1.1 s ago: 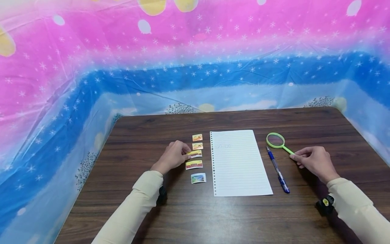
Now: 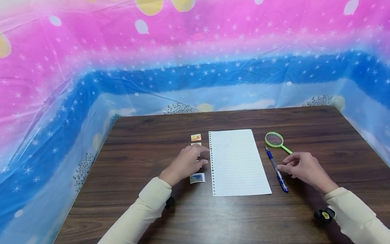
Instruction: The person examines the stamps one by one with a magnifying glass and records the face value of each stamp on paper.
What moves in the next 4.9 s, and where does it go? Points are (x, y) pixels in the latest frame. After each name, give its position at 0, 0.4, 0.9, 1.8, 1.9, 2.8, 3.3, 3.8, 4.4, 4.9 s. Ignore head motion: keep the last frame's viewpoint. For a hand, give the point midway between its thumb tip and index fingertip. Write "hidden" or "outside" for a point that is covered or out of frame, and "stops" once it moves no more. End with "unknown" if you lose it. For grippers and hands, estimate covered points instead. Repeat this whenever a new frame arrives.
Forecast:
blue ballpoint pen: (277, 170) (276, 170) (277, 168) (275, 148) (275, 145) (277, 137) (274, 134) (268, 134) (260, 135) (255, 135)
left hand: (204, 154) (215, 161) (227, 172) stops
right hand: (272, 163) (269, 169) (270, 170) (271, 150) (271, 148) (267, 135) (259, 134) (251, 135) (242, 137) (237, 139)

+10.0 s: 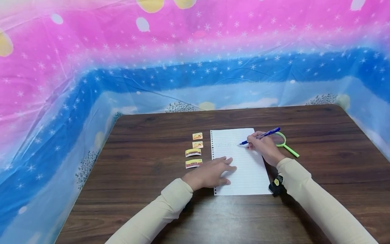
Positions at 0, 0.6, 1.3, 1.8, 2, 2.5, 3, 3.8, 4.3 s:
blue ballpoint pen: (260, 137) (261, 136) (260, 137) (260, 134) (261, 134) (268, 138) (277, 141) (287, 147) (290, 151)
right hand: (242, 139) (242, 137) (241, 138) (241, 136) (242, 135) (250, 138) (261, 139) (274, 146) (277, 149)

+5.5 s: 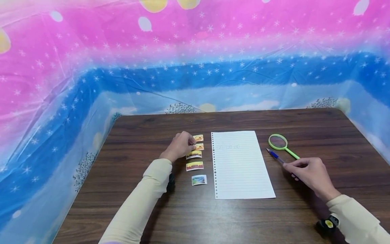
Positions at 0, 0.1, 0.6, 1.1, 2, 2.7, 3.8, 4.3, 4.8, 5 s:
blue ballpoint pen: (285, 165) (284, 167) (280, 170) stops
green magnifying glass: (285, 148) (285, 148) (285, 148) (285, 148) (285, 148) (285, 148) (257, 148) (230, 149) (217, 148) (214, 148)
right hand: (277, 164) (275, 165) (270, 168) (270, 169) (286, 156) (287, 156) (262, 153) (237, 154) (225, 153) (221, 152)

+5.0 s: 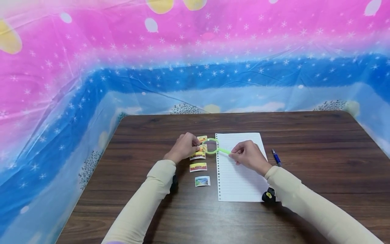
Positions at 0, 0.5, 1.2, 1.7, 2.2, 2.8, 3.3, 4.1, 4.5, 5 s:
green magnifying glass: (218, 149) (216, 148) (247, 144) (275, 145) (291, 147) stops
left hand: (197, 145) (196, 146) (196, 146) (196, 146) (197, 145) (197, 146) (196, 143) (222, 158) (232, 172) (234, 179)
right hand: (226, 154) (223, 152) (253, 151) (279, 152) (294, 154) (294, 156) (296, 154) (282, 165) (276, 174) (278, 176)

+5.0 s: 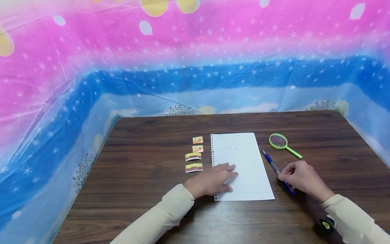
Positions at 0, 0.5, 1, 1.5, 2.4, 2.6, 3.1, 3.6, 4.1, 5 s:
blue ballpoint pen: (278, 171) (279, 160) (285, 151) (286, 146) (284, 139) (282, 137) (276, 136) (267, 138) (265, 140) (266, 141)
right hand: (272, 174) (274, 162) (277, 150) (275, 144) (264, 140) (261, 139) (254, 138) (248, 140) (246, 141) (246, 143)

